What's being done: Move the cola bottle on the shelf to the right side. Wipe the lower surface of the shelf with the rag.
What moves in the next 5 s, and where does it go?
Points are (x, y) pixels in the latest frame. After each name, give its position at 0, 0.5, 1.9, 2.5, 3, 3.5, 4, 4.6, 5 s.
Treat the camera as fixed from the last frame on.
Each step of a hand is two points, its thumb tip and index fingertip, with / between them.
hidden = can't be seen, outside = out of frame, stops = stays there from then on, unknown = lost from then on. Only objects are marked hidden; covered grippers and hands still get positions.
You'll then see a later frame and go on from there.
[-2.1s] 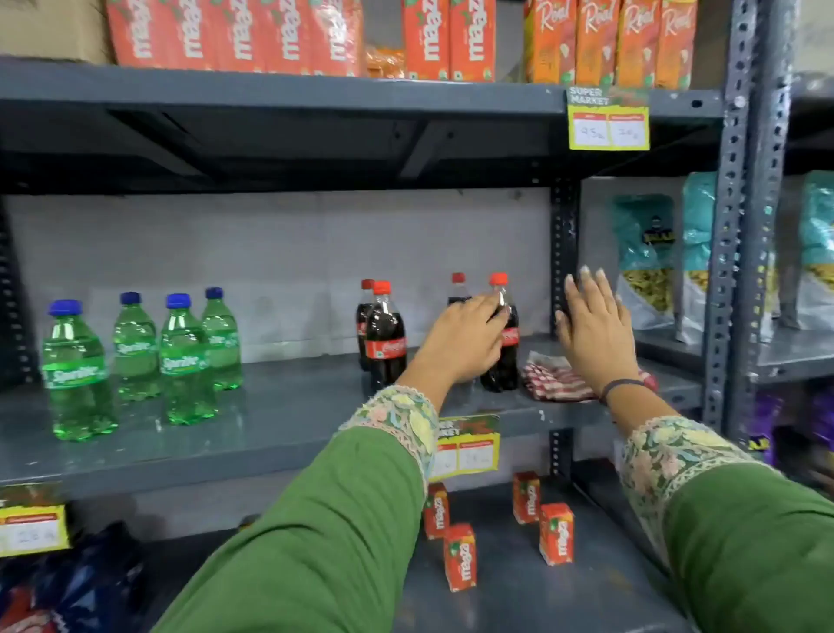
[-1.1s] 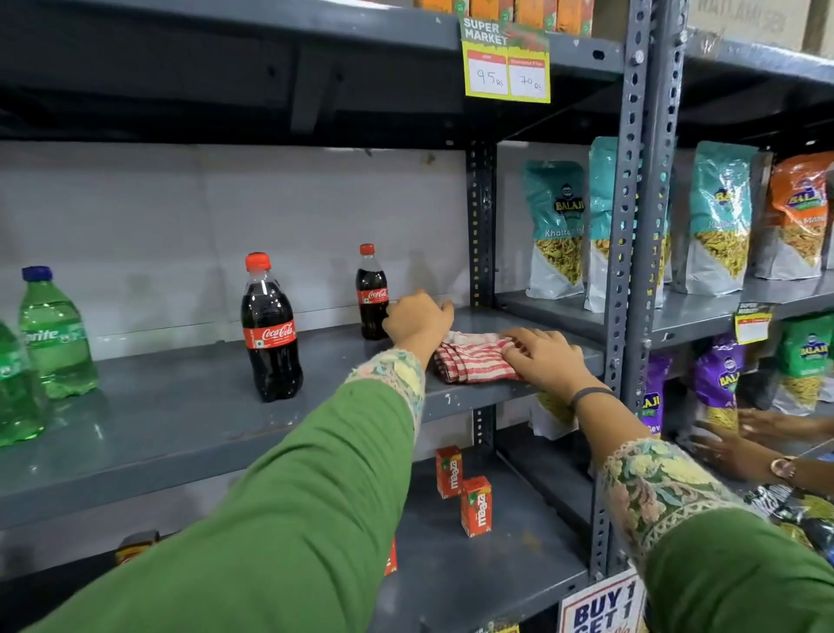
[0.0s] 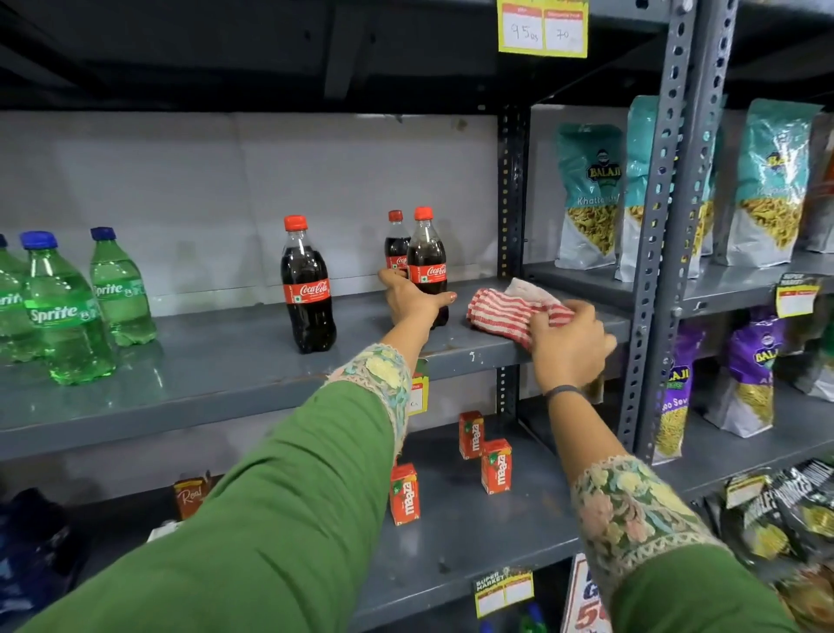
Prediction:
Coca-Cola bottle with red cap: (427, 270) (415, 283) hidden hidden hidden hidden hidden hidden hidden
red and white checked rag: (516, 313) (390, 449) (32, 620) outside (196, 601) outside (197, 627) (290, 623) (318, 599)
left hand: (452, 296)/(403, 276) (345, 446)/(331, 417) outside outside outside outside outside (236, 630)/(213, 599) (230, 629)/(216, 599)
right hand: (549, 313)/(573, 305) (416, 456)/(428, 444) outside outside outside/(225, 621) outside outside/(224, 630) outside/(310, 613) (358, 610)/(336, 595)

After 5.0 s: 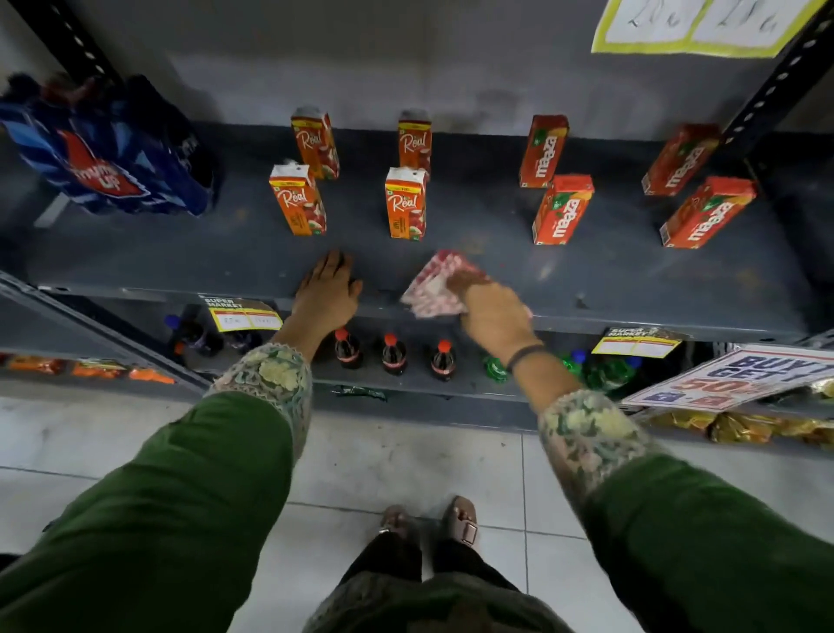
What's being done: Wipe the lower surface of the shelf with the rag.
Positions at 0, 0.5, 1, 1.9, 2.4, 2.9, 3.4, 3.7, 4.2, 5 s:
red and white checked rag: (440, 286) (397, 281) (433, 302) (623, 315) (649, 343) (764, 199) (760, 228) (757, 267) (712, 264) (657, 191)
left hand: (356, 280)/(342, 251) (342, 271)/(344, 250) (390, 275)/(391, 250) (546, 285)/(513, 255) stops
right hand: (480, 309)/(458, 288) (432, 299)/(412, 280) (469, 321)/(446, 300) (668, 333)/(625, 308) (687, 360)/(656, 327) (735, 215)/(763, 207) (733, 243)/(741, 220) (716, 288)/(742, 273) (703, 280)/(703, 266) (659, 215)/(661, 177)

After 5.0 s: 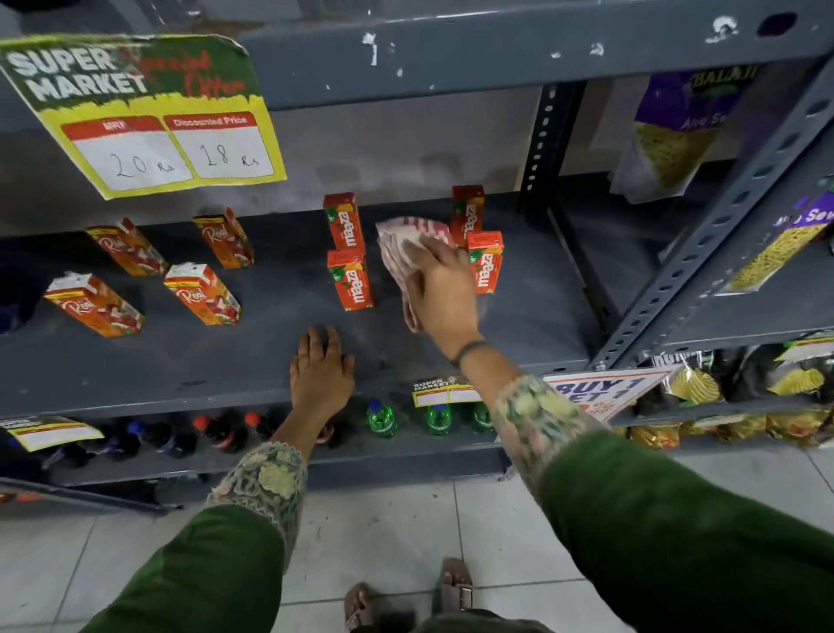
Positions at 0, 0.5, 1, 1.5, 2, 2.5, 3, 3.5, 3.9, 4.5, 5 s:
red and white checked rag: (410, 255) (413, 326) (444, 329) (294, 356) (284, 265) (252, 341) (277, 339) (179, 347) (131, 321) (141, 396) (281, 338)
left hand: (347, 351)/(327, 324) (340, 353)/(327, 322) (195, 368)/(186, 348) (173, 370)/(149, 342) (168, 370)/(149, 338) (164, 366)/(149, 338) (48, 372)/(34, 352) (38, 379)/(27, 350) (41, 380)/(32, 350) (5, 379)/(21, 350) (189, 298)/(214, 252)
right hand: (417, 276)/(412, 242) (414, 360)/(404, 333) (428, 354)/(439, 323) (283, 394)/(288, 361) (278, 281)/(281, 258) (247, 370)/(251, 332) (258, 369)/(277, 334) (169, 379)/(181, 346) (126, 341)/(138, 310) (120, 411)/(156, 394) (268, 367)/(281, 344)

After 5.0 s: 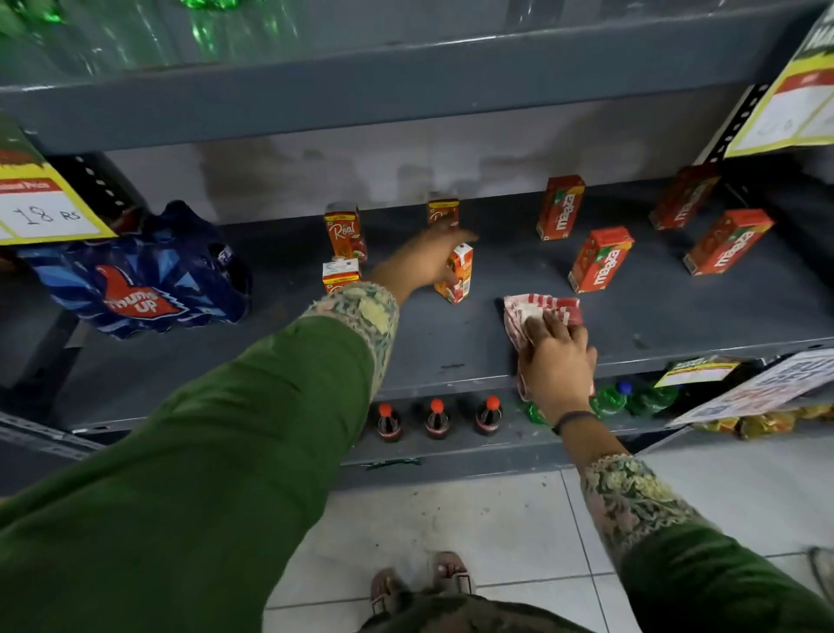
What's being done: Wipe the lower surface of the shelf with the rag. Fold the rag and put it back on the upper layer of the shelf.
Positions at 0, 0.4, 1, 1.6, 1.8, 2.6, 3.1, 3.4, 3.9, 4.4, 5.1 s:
red and white checked rag: (540, 321) (546, 322) (473, 363) (390, 359) (279, 384) (259, 352) (165, 383) (183, 344) (127, 354) (164, 495) (585, 480)
left hand: (453, 281)/(471, 235) (478, 279)/(465, 245) (385, 301)/(370, 291) (201, 384)/(184, 356) (167, 385)/(148, 357) (147, 376)/(129, 352) (100, 375)/(86, 376) (101, 397)/(60, 364) (23, 385)/(61, 376) (62, 442)/(169, 417) (559, 518)/(555, 473)
right hand: (530, 350)/(534, 327) (537, 353)/(539, 326) (465, 397)/(460, 367) (376, 386)/(378, 361) (283, 404)/(276, 380) (255, 385)/(256, 346) (179, 402)/(169, 374) (189, 368)/(191, 335) (132, 404)/(134, 362) (202, 456)/(184, 425) (635, 474)/(618, 437)

